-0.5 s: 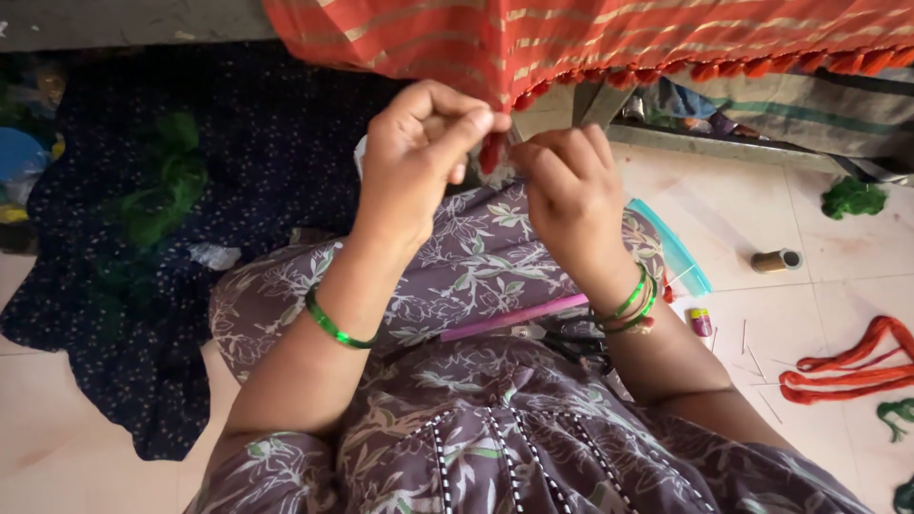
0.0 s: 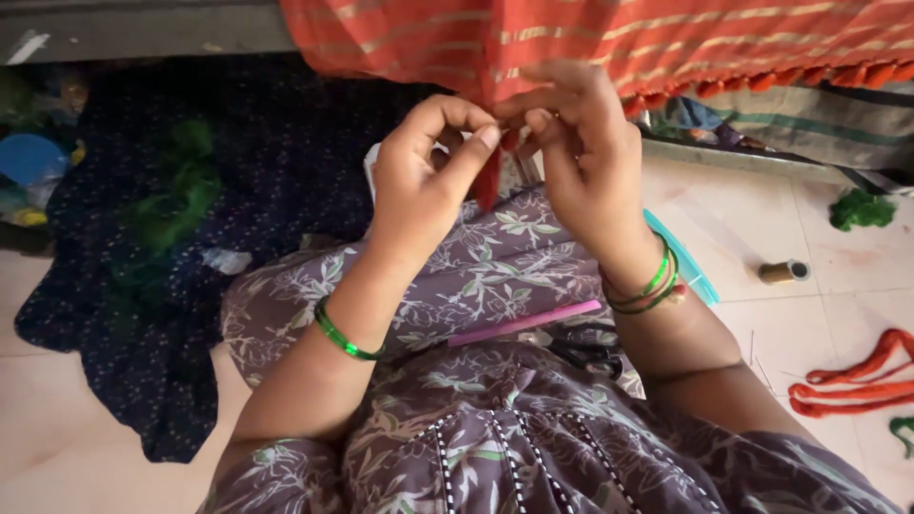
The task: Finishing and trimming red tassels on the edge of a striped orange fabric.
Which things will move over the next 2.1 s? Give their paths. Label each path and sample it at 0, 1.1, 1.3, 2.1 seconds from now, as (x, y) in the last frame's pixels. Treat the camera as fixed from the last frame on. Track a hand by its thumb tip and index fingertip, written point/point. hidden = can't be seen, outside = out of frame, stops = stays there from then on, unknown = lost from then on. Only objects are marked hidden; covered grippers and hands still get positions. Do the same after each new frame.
dark red thread tassel: (487, 180) (501, 179) (504, 179) (512, 205)
striped orange fabric: (536, 43) (554, 42) (567, 40) (563, 52)
left hand: (495, 134)/(489, 133) (511, 135)/(503, 137) (512, 139)/(514, 142) (534, 169)/(524, 161)
right hand: (536, 113)/(531, 89) (531, 125)/(530, 108) (540, 144)/(541, 134) (541, 169)/(550, 153)

